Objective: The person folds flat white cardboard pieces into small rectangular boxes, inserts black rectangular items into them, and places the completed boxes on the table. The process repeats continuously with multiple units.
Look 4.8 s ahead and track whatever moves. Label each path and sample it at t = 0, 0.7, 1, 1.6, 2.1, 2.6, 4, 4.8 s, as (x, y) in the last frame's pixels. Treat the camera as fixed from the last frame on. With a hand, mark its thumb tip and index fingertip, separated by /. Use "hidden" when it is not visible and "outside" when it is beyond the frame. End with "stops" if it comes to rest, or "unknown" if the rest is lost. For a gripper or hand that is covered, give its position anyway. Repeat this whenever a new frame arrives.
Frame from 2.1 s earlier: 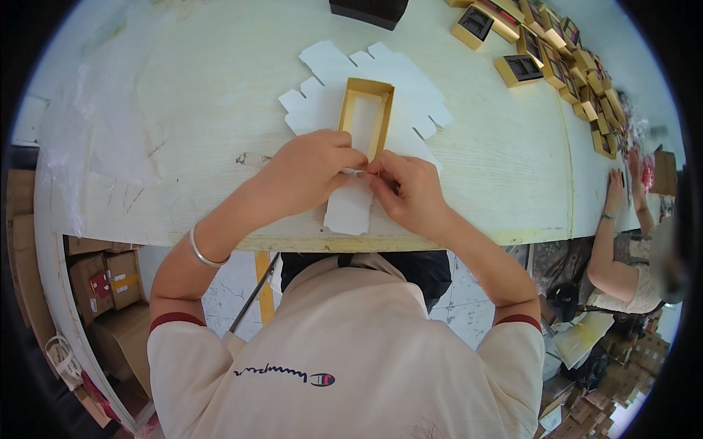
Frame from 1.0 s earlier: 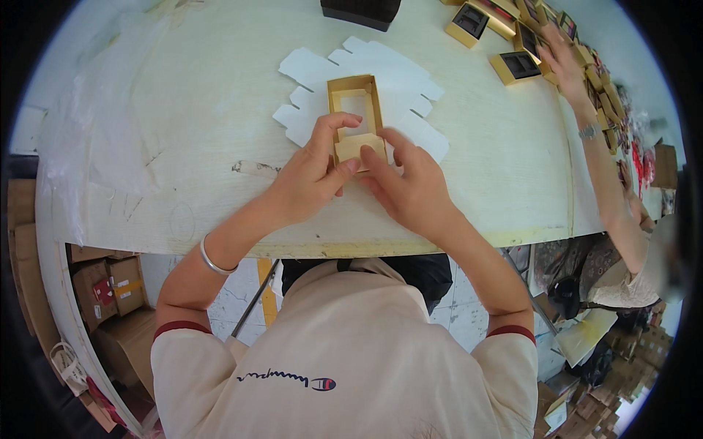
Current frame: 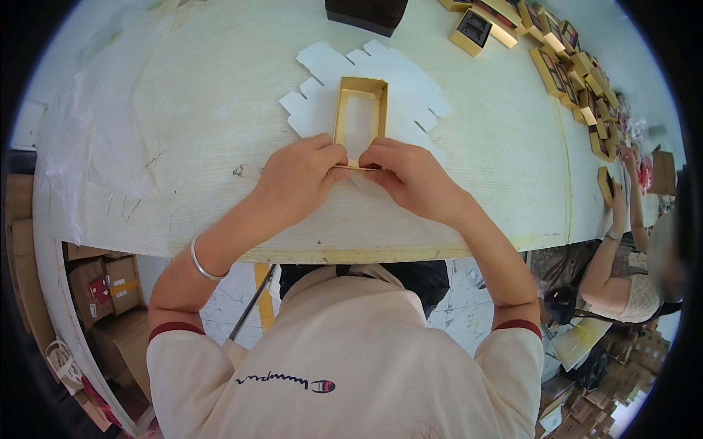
gold and white cardboard box: (360, 124) (364, 128) (366, 137) (361, 130) (379, 153) (388, 154) (368, 146) (517, 127)
black plastic insert tray: hidden hidden hidden outside (416, 156) (392, 150) (371, 141) (523, 126)
gold and white cardboard box: hidden hidden hidden hidden hidden hidden (353, 99) (360, 148)
left hand: (341, 170)/(337, 166) (370, 193)/(337, 165) (345, 179)/(338, 132) (330, 169)/(335, 104) (348, 180)/(370, 120) (341, 170)/(374, 120) (363, 177)/(385, 125) (328, 215)/(341, 160)
right hand: (369, 176)/(367, 171) (379, 93)/(387, 94) (405, 13)/outside outside (431, 132)/(444, 146) (421, 183)/(415, 138) (374, 217)/(393, 145) (397, 199)/(403, 158)

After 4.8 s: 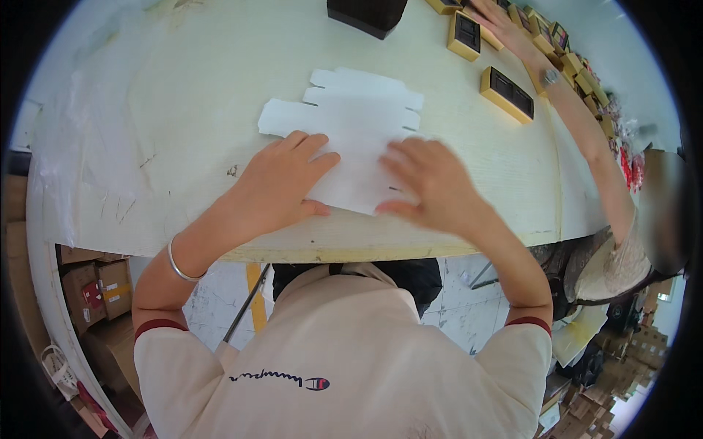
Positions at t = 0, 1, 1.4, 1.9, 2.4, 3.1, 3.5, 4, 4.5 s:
gold and white cardboard box: (354, 148) (350, 127) (351, 113) (346, 130) (359, 145) (351, 136) (350, 133) (357, 150) (358, 146)
left hand: (322, 214)/(335, 159) (333, 162)/(329, 153) (338, 123)/(330, 119) (329, 137)/(329, 112) (356, 149)/(366, 108) (334, 160)/(334, 157) (322, 106)/(320, 88) (329, 177)/(352, 158) (355, 201)/(357, 184)
right hand: (390, 198)/(396, 157) (384, 169)/(382, 161) (370, 134)/(378, 137) (375, 225)/(368, 183) (386, 176)/(390, 168) (372, 163)/(372, 160) (353, 168)/(356, 161) (389, 199)/(375, 182) (368, 199)/(368, 172)

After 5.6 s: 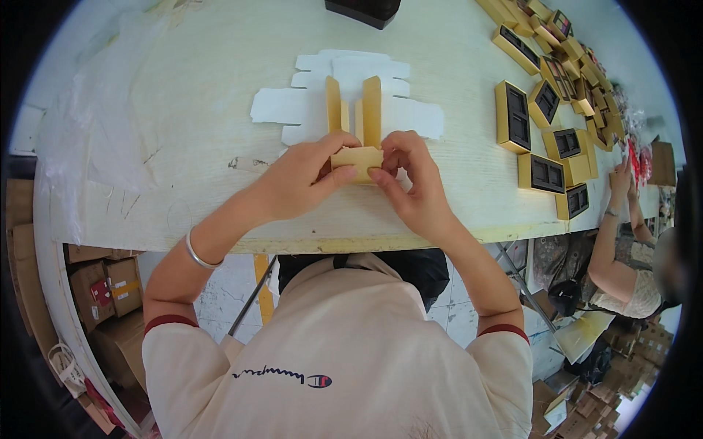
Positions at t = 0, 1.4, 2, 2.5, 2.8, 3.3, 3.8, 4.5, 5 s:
gold and white cardboard box: (355, 132) (348, 138) (333, 119) (345, 125) (343, 120) (345, 118) (377, 117) (378, 124) (377, 131)
black plastic insert tray: hidden hidden hidden hidden hidden hidden outside (429, 138) (378, 124)
left hand: (347, 172)/(350, 158) (329, 192)/(328, 167) (334, 173)/(334, 167) (343, 169)/(350, 140) (336, 159)/(339, 135) (332, 172)/(324, 164) (341, 151)/(350, 105) (342, 147)/(353, 89) (335, 149)/(359, 110)
right hand: (372, 175)/(375, 156) (390, 184)/(373, 173) (376, 195)/(365, 169) (364, 164)/(367, 142) (359, 168)/(356, 155) (357, 165)/(349, 155) outside (450, 105)/(458, 132) (429, 134)/(419, 97)

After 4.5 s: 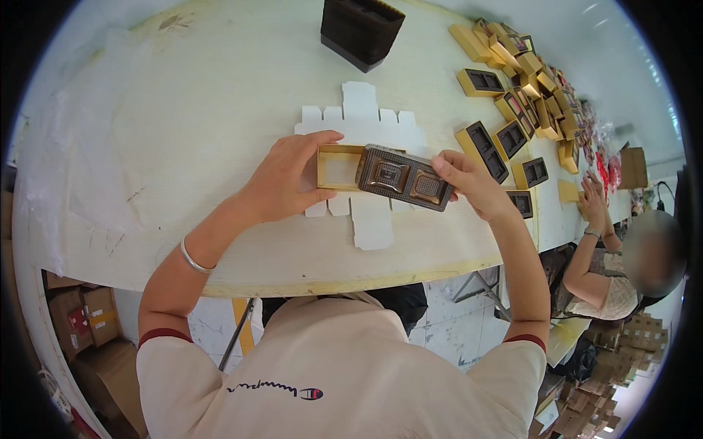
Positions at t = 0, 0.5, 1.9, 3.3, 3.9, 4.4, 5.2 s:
gold and white cardboard box: (358, 168) (354, 175) (334, 182) (492, 77) stops
black plastic insert tray: (404, 178) (355, 169) (334, 180) (496, 75) stops
gold and white cardboard box: (362, 165) (362, 165) (362, 165) (355, 182) (352, 160) (353, 130) (356, 171)
left hand: (325, 192)/(337, 137) (319, 194)/(342, 157) (348, 189)/(349, 131) (341, 198)/(350, 182) (334, 178)/(333, 176) (367, 184)/(358, 157) (347, 210)/(351, 183)
right hand: (427, 153)/(433, 176) (408, 181)/(399, 146) (369, 203)/(371, 159) (384, 209)/(381, 195) (371, 191)/(374, 190) (363, 205)/(363, 182) (366, 211)/(368, 197)

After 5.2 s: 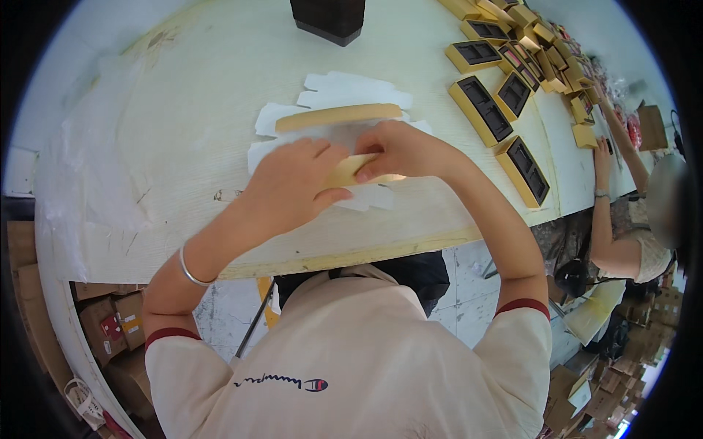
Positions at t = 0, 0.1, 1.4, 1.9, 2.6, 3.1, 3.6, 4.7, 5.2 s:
gold and white cardboard box: (343, 140) (343, 140) (347, 122) (348, 146) (342, 151) (336, 142) (332, 137) (355, 134) (358, 133)
left hand: (338, 181)/(339, 153) (333, 179)/(334, 158) (312, 144)/(328, 87) (323, 148)/(328, 101) (331, 206)/(328, 185) (344, 186)/(349, 172) (336, 181)/(338, 177) (330, 181)/(327, 180) (353, 191)/(357, 168)
right hand: (362, 181)/(364, 167) (356, 182)/(356, 164) (392, 148)/(391, 143) (395, 152)/(377, 138) (365, 192)/(366, 185) (352, 180)/(335, 150) (369, 213)/(344, 180) (372, 162)/(361, 150) (373, 199)/(370, 185)

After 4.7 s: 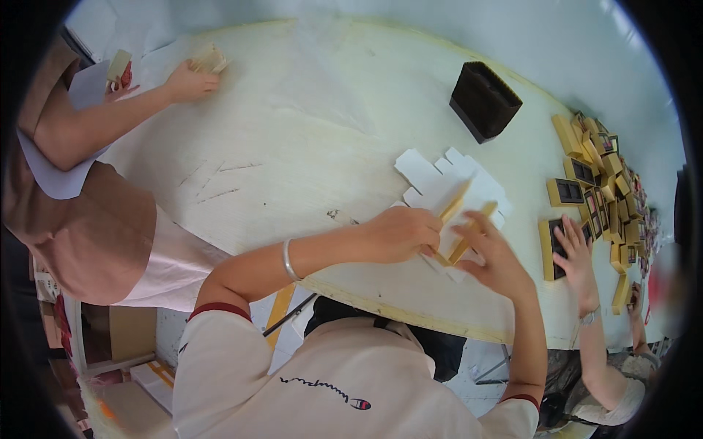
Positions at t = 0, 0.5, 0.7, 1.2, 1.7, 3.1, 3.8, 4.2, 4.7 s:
gold and white cardboard box: (465, 224) (466, 224) (453, 228) (452, 213) (447, 219) (451, 212) (452, 215) (460, 228) (466, 227)
left hand: (426, 251)/(426, 248) (437, 266)/(452, 251) (423, 261)/(430, 250) (440, 255)/(442, 248) (428, 256)/(432, 254) (435, 258)/(451, 235) (434, 237)/(453, 187) (426, 244)/(453, 200) (430, 239)/(452, 202)
right hand: (465, 252)/(463, 238) (453, 281)/(457, 269) (478, 282)/(481, 261) (452, 253)/(461, 250) (442, 292)/(450, 267) (454, 257)/(457, 244) (455, 256)/(486, 206) (497, 211)/(509, 165) (508, 98)/(515, 100)

